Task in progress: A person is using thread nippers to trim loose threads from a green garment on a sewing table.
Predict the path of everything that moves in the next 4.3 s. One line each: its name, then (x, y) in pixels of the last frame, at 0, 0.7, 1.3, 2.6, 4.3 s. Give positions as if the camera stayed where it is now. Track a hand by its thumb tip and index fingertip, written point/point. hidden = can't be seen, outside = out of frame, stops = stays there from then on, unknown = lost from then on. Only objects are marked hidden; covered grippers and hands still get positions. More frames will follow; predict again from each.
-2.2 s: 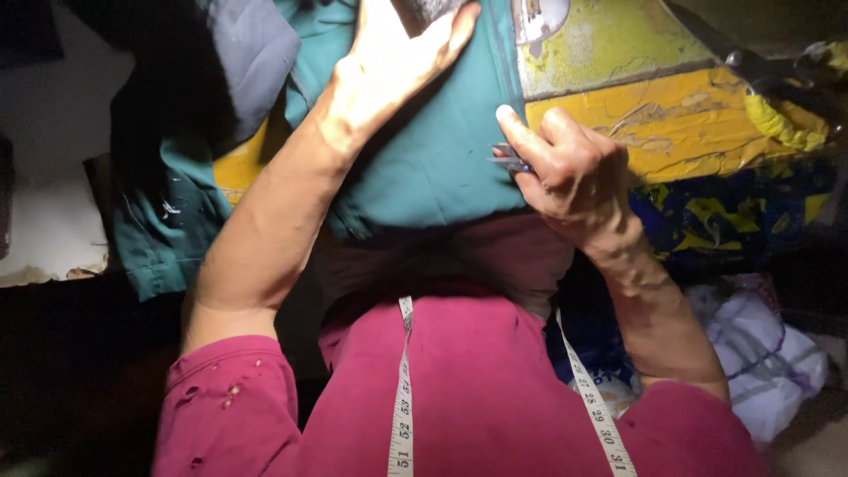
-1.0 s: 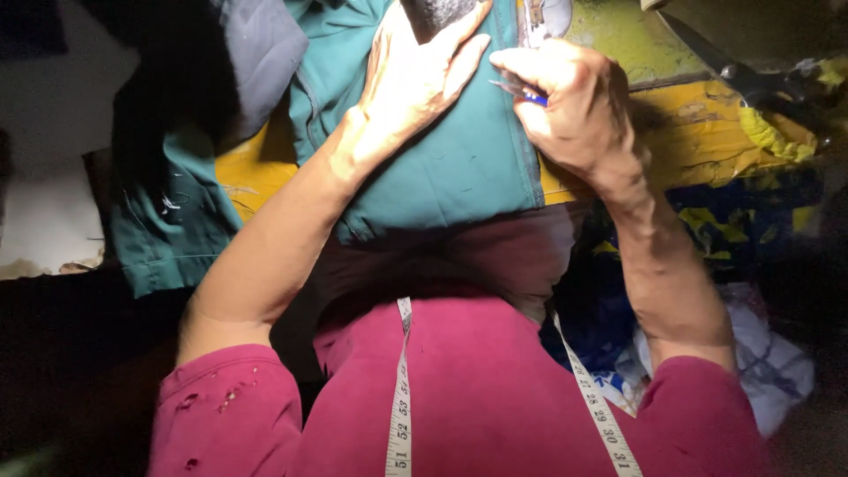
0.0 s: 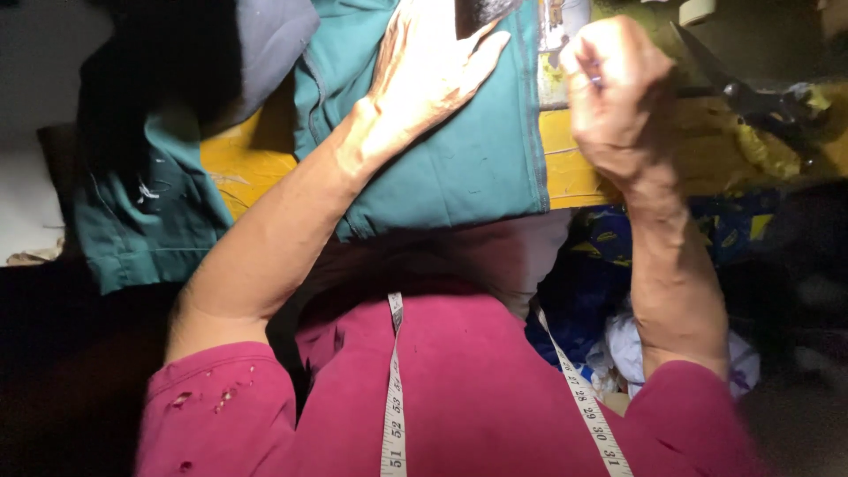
blue thread nippers: (595, 77) (565, 87) (579, 82) (540, 190) (530, 177)
left hand: (500, 32)/outside (496, 32)/(460, 14) (496, 33)/(457, 14) (483, 42)/(485, 15) (476, 23)/(436, 19)
right hand: (567, 51)/(572, 61) (532, 89)/(555, 82) (549, 68)/(562, 77) (518, 179)/(525, 146) (531, 169)/(521, 141)

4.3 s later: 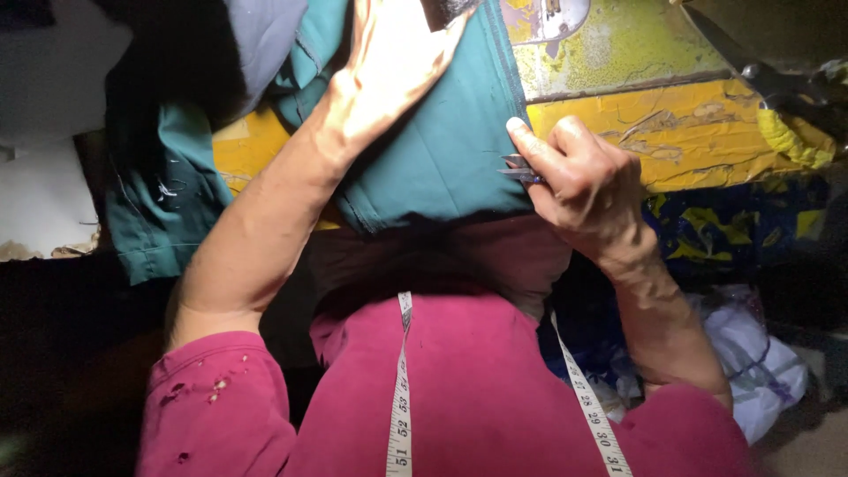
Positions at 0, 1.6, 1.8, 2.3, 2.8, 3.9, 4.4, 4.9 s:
green garment: (427, 133) (425, 135) (438, 152) (434, 140) (430, 141) (428, 144) (442, 152) (437, 143)
blue thread nippers: (525, 170) (521, 149) (520, 151) (527, 150) (533, 100) (590, 78) (563, 119) (528, 83)
right hand: (525, 161)/(515, 133) (498, 137)/(506, 102) (505, 130)/(505, 105) (507, 127)/(509, 110) (524, 94)/(507, 82) (552, 53)/(564, 82) (536, 112)/(552, 94) (515, 78)/(529, 77)

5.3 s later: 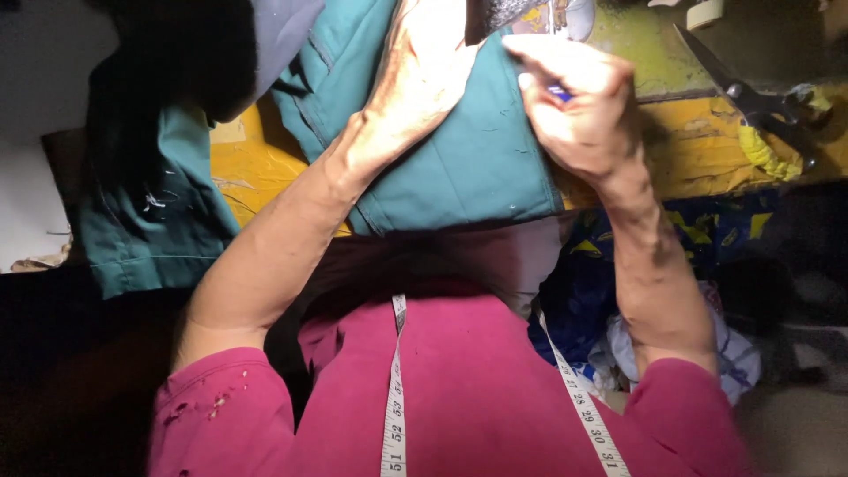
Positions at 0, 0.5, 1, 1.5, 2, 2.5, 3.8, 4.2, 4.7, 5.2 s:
green garment: (448, 143) (445, 142) (440, 133) (438, 124) (459, 154) (457, 144) (457, 144) (454, 144) (453, 145) (477, 160)
blue thread nippers: (556, 90) (576, 105) (554, 108) (591, 119) (562, 134) (590, 121) (565, 91) (579, 74) (563, 114) (568, 157)
left hand: (490, 31)/(464, 21) (446, 50)/(422, 42) (422, 77)/(399, 69) (477, 28)/(447, 21) (487, 49)/(477, 34) (483, 29)/(449, 26) (506, 50)/(505, 24) (494, 29)/(460, 31) (472, 32)/(468, 29) (499, 68)/(493, 24)
right hand: (527, 77)/(516, 48) (557, 98)/(543, 105) (560, 115)/(541, 101) (576, 117)/(564, 118) (530, 114)/(531, 102) (571, 113)/(556, 115) (533, 93)/(560, 82) (533, 75)/(553, 58) (568, 111)/(528, 74) (577, 149)/(534, 127)

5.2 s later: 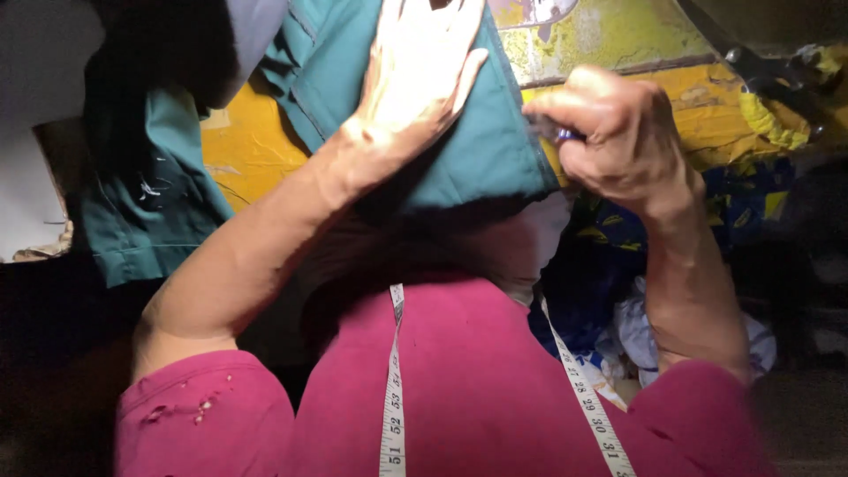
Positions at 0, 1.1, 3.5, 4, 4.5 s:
green garment: (464, 139) (441, 131) hidden hidden (416, 119)
blue thread nippers: (556, 133) (543, 78) (601, 118) (380, 284) (406, 275)
left hand: (483, 43)/outside (469, 19)/(439, 19) unknown
right hand: (566, 123)/(521, 102) (535, 61)/(515, 72) (540, 110)/(585, 105) (404, 258)/(347, 227) (394, 246)/(404, 242)

